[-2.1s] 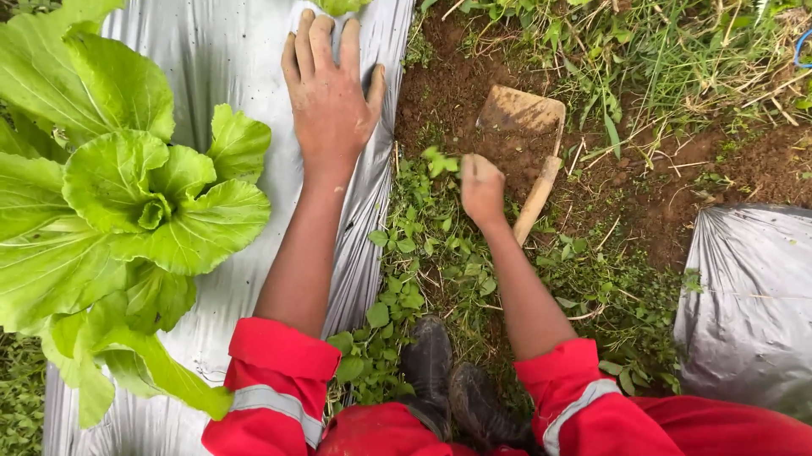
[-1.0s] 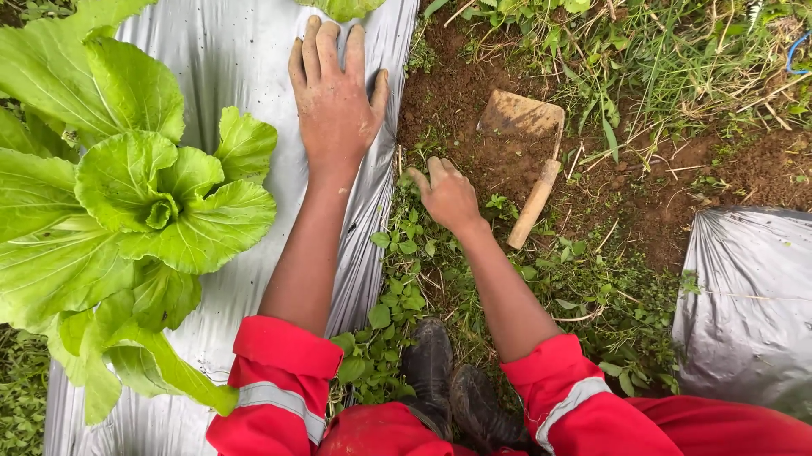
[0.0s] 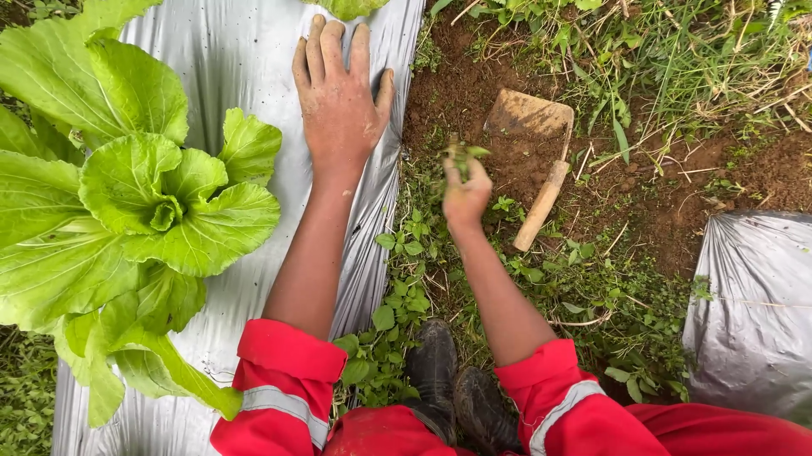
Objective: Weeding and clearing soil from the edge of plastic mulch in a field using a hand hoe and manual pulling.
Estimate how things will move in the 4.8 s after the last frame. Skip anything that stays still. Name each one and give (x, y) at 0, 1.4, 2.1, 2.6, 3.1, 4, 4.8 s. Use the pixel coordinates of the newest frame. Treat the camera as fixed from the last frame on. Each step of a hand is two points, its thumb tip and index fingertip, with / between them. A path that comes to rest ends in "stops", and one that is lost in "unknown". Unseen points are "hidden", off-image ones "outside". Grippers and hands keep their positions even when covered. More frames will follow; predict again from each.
hand hoe with wooden handle: (546, 133) (546, 133) (546, 133) (546, 133) (546, 133) (546, 133) (519, 170)
small handful of leafy weeds: (463, 158) (445, 168) (452, 170) (495, 179) (466, 186) (493, 210) hidden
left hand: (388, 70)/(360, 24) (390, 69)/(365, 25) (388, 69)/(362, 24) (386, 66)/(360, 25) (388, 67)/(362, 26) (485, 152)/(465, 115) (491, 260)/(494, 226)
right hand: (449, 163)/(449, 155) (414, 184)/(432, 181) (419, 198)/(444, 194) (482, 197)/(494, 198) (477, 201)/(465, 190) (559, 183)/(593, 173) (520, 221)/(522, 213)

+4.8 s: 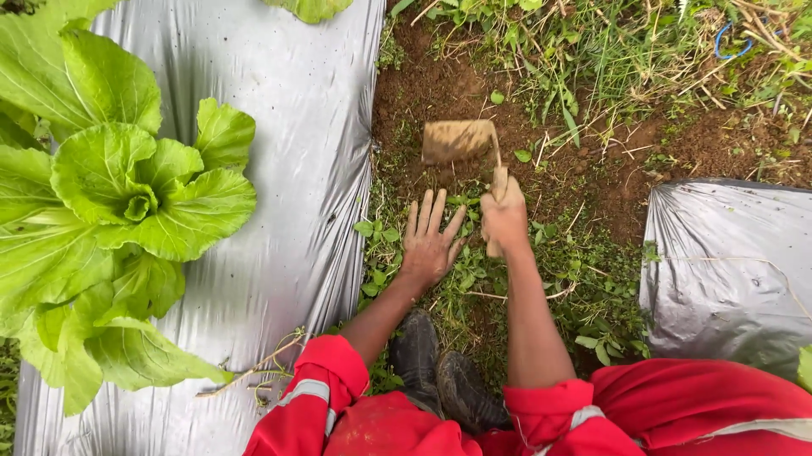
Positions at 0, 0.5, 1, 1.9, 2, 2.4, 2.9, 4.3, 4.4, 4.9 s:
hand hoe with wooden handle: (482, 152) (480, 186) (496, 190) (502, 179) (494, 164) (478, 169) (462, 149) (460, 167) (490, 149) (475, 167)
left hand: (463, 238)/(464, 206) (463, 241)/(470, 213) (474, 253)/(477, 215) (461, 263)/(470, 241) (461, 264)/(470, 242) (456, 270)/(468, 248) (454, 272)/(467, 250) (459, 270)/(471, 248) (460, 268)/(469, 247) (460, 263)/(467, 246)
right hand: (486, 198)/(488, 191) (500, 240)/(499, 230) (486, 246)/(492, 235) (494, 233)/(499, 218) (489, 207)/(492, 198) (483, 218)/(484, 213) (475, 202)/(471, 186) (470, 220)/(470, 205) (479, 203)/(488, 190) (479, 221)/(475, 206)

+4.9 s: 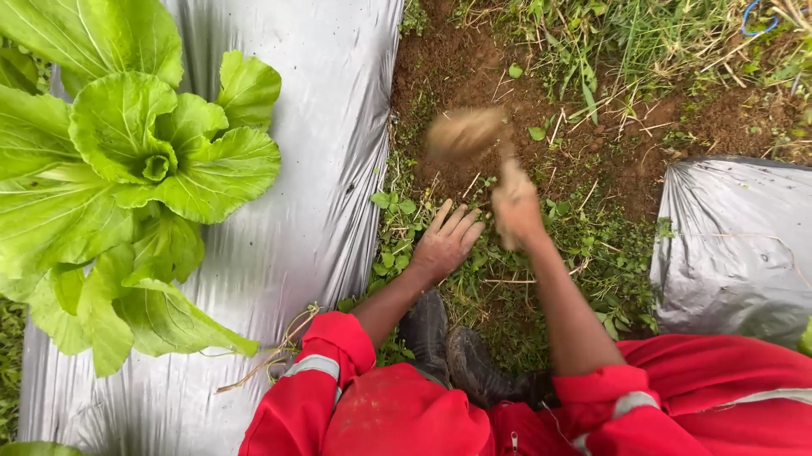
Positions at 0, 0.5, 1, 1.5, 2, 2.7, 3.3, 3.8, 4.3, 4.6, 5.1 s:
hand hoe with wooden handle: (492, 142) (452, 183) (470, 165) (498, 135) (504, 148) (498, 163) (495, 217) (520, 255) (670, 123) outside outside
clump of weeds and grass: hidden hidden hidden hidden hidden (446, 235) (449, 229) (452, 241) (558, 105) outside (482, 36)
left hand: (472, 240)/(481, 223) (475, 242)/(480, 226) (472, 241)/(480, 226) (473, 240)/(482, 227) (473, 244)/(482, 229) (487, 254)/(497, 218) (485, 251)/(496, 235) (499, 268)/(514, 253) (597, 140)/(649, 139) (493, 14)/outside (452, 57)/(515, 22)
right hand: (497, 197)/(493, 181) (494, 223)/(484, 207) (497, 215)/(494, 202) (516, 186)/(510, 177) (500, 197)/(501, 189) (502, 211)/(502, 200) (482, 278)/(487, 267) (498, 318)/(513, 308) (583, 225)/(610, 218) (531, 71)/(542, 63) (561, 72)/(573, 73)

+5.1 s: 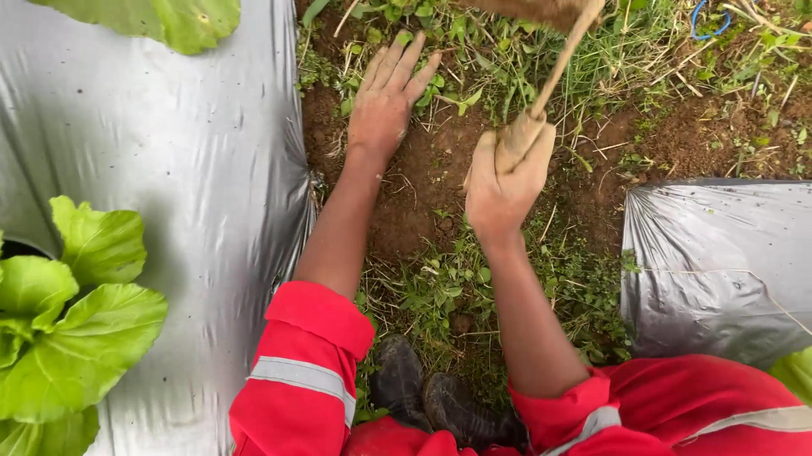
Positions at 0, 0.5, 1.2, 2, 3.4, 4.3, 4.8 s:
hand hoe with wooden handle: (571, 44) (535, 176) (541, 180) (524, 178) (536, 208) (520, 242) (511, 310)
clump of weeds and grass: (406, 70) (389, 113) stops
clump of weeds and soil: hidden hidden hidden hidden hidden (483, 268) (477, 315)
left hand: (378, 96)/(439, 52) (468, 211)/(467, 182) (465, 302)/(481, 253) (465, 299)/(484, 262) (470, 296)/(489, 264) (474, 311)/(501, 268) (467, 303)/(499, 299)
right hand: (490, 131)/(501, 137) (519, 222)/(516, 222) (539, 214)/(528, 221) (524, 212)/(511, 219) (528, 254)/(518, 251) (510, 278)/(498, 288) (493, 339)/(485, 348)

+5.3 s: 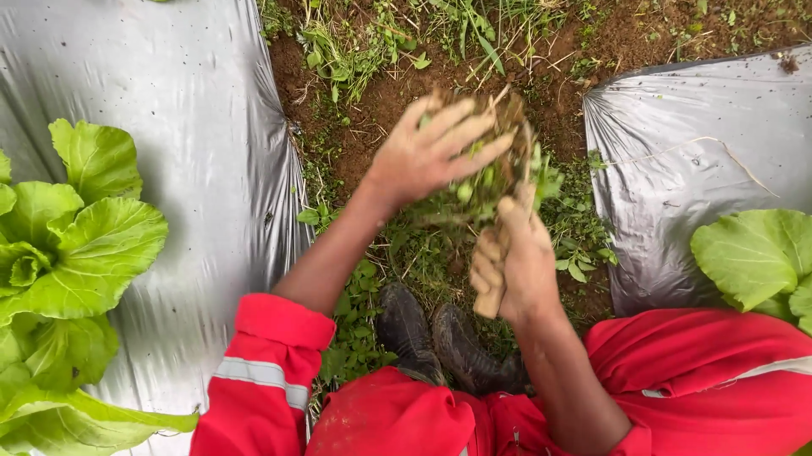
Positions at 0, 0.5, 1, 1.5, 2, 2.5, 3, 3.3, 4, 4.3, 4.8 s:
hand hoe with wooden handle: (523, 152) (559, 100) (598, 43) (484, 62) (477, 143) (494, 192) (694, 158) (758, 181) (643, 205) (652, 220) (673, 289)
clump of weeds and soil: (480, 177) (449, 53) (457, 73) (436, 73) stops
left hand: (467, 134)/(508, 142) (409, 43)/(404, 11) (387, 73)/(448, 38) (460, 176)/(431, 137) (442, 248)/(443, 233) (435, 137)/(427, 142) (530, 227)/(513, 165) (585, 186)/(560, 143) (564, 215)/(529, 189) (536, 221)/(501, 201) (577, 227)/(580, 188)
right hand: (508, 199)/(498, 208) (472, 3)/(497, 36) (551, 96)/(538, 119) (477, 93)/(472, 110) (476, 181)/(471, 197) (480, 260)/(472, 280) (606, 222)/(603, 232) (644, 237)/(637, 248) (569, 245)/(563, 249) (568, 255)/(562, 263) (579, 313)/(575, 322)

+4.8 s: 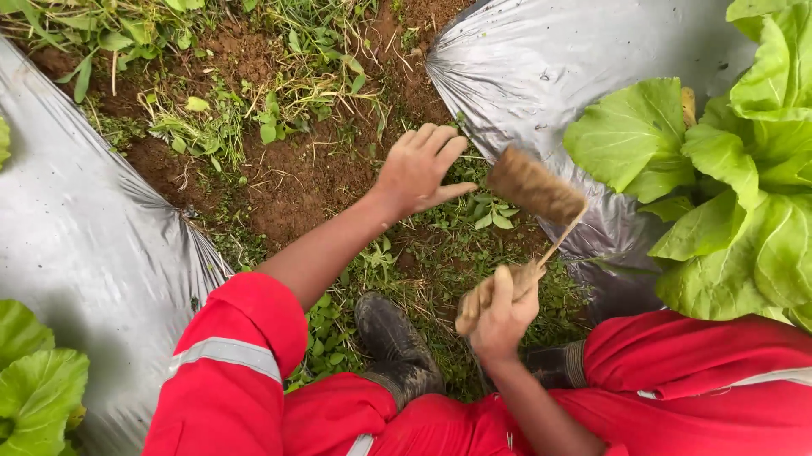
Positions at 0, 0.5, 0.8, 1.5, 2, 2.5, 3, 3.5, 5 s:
hand hoe with wooden handle: (553, 213) (427, 243) stops
small tuft of thin-stemmed weeds: hidden hidden (495, 201) (473, 173) (485, 162) (463, 165) (420, 197) (487, 161) (449, 208)
left hand: (475, 185)/(464, 148) (466, 149)/(517, 134) (489, 139)/(497, 147) (513, 133)/(537, 59) (515, 140)/(537, 59) (507, 133)/(536, 55) (506, 136)/(534, 57) (506, 136)/(534, 58) (442, 151)/(432, 170)
right hand: (499, 266)/(498, 275) (477, 238)/(487, 228) (496, 206)/(504, 201) (465, 161)/(449, 193) (465, 159)/(463, 193) (452, 163)/(457, 200) (412, 205)/(414, 226) (476, 155)/(475, 185) (448, 203)/(451, 207)

